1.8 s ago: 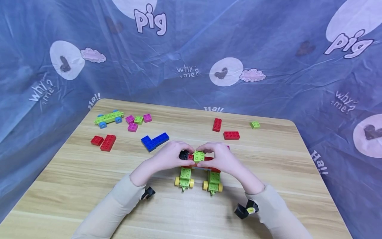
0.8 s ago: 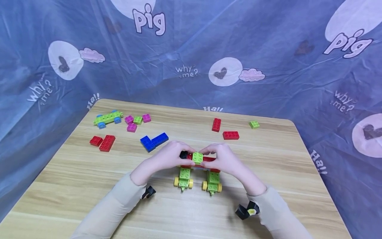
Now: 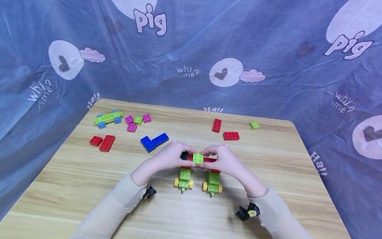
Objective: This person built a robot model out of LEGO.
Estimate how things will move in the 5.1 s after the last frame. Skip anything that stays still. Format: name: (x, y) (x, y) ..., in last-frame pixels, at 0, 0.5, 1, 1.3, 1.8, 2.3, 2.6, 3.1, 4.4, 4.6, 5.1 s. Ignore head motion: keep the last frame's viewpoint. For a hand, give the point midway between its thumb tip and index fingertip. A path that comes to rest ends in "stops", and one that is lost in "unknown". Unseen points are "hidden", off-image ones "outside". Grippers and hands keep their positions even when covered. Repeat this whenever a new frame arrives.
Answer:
right hand: (204, 161) (204, 161) (204, 161) (204, 161) (204, 160) (224, 143) (245, 133) (262, 126) (259, 125) stops

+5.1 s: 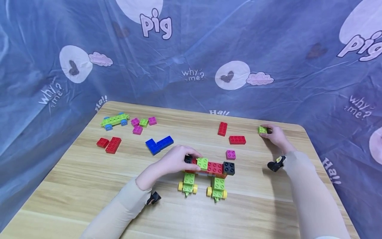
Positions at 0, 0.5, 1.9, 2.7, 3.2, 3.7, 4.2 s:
lime green square brick: (263, 130) (262, 130) (218, 157) (216, 163) (214, 163) stops
right hand: (266, 130) (265, 129) (217, 158) (215, 165) stops

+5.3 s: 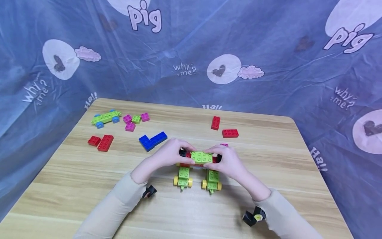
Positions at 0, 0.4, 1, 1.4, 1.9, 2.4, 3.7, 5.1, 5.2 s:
left hand: (200, 158) (200, 158) (199, 158) (200, 158) (202, 159) (206, 160) (203, 158) (148, 137) (148, 138)

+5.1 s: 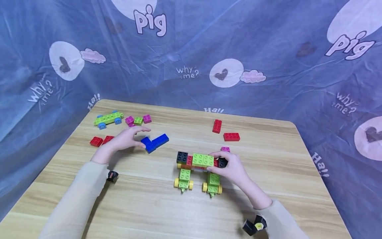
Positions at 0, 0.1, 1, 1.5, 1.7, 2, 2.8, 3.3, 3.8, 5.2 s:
blue rectangular brick: (148, 145) (148, 145) (148, 145) (147, 145) (147, 146) (145, 145) (160, 131) (178, 129) (194, 138) (205, 155)
left hand: (150, 138) (150, 140) (151, 145) (150, 146) (149, 146) (147, 145) (160, 132) (179, 132) (196, 140) (207, 158)
right hand: (211, 164) (211, 164) (212, 164) (212, 164) (212, 164) (211, 164) (211, 163) (212, 161) (214, 152) (213, 158)

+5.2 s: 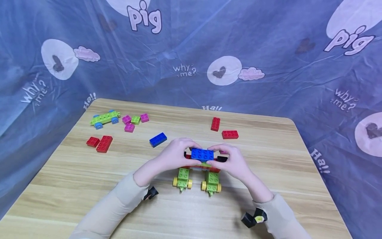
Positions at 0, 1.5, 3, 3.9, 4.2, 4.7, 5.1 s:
left hand: (205, 157) (203, 158) (202, 159) (203, 159) (202, 157) (180, 135) (166, 131)

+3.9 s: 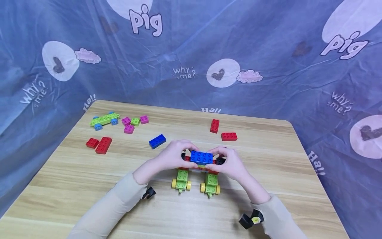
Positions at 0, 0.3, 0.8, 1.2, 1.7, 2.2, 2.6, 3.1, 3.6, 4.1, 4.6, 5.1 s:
blue rectangular brick: (158, 141) (158, 141) (158, 141) (158, 141) (158, 141) (158, 141) (158, 141) (158, 141) (157, 141) (160, 137) (170, 132) (184, 134)
left hand: (202, 160) (202, 158) (180, 136) (166, 132) (161, 137) (160, 141) (161, 142) (161, 142) (160, 141) (163, 137) (173, 131) (187, 133)
right hand: (210, 161) (210, 161) (210, 161) (210, 161) (210, 161) (210, 161) (210, 161) (210, 161) (210, 161) (209, 161) (210, 160) (211, 148)

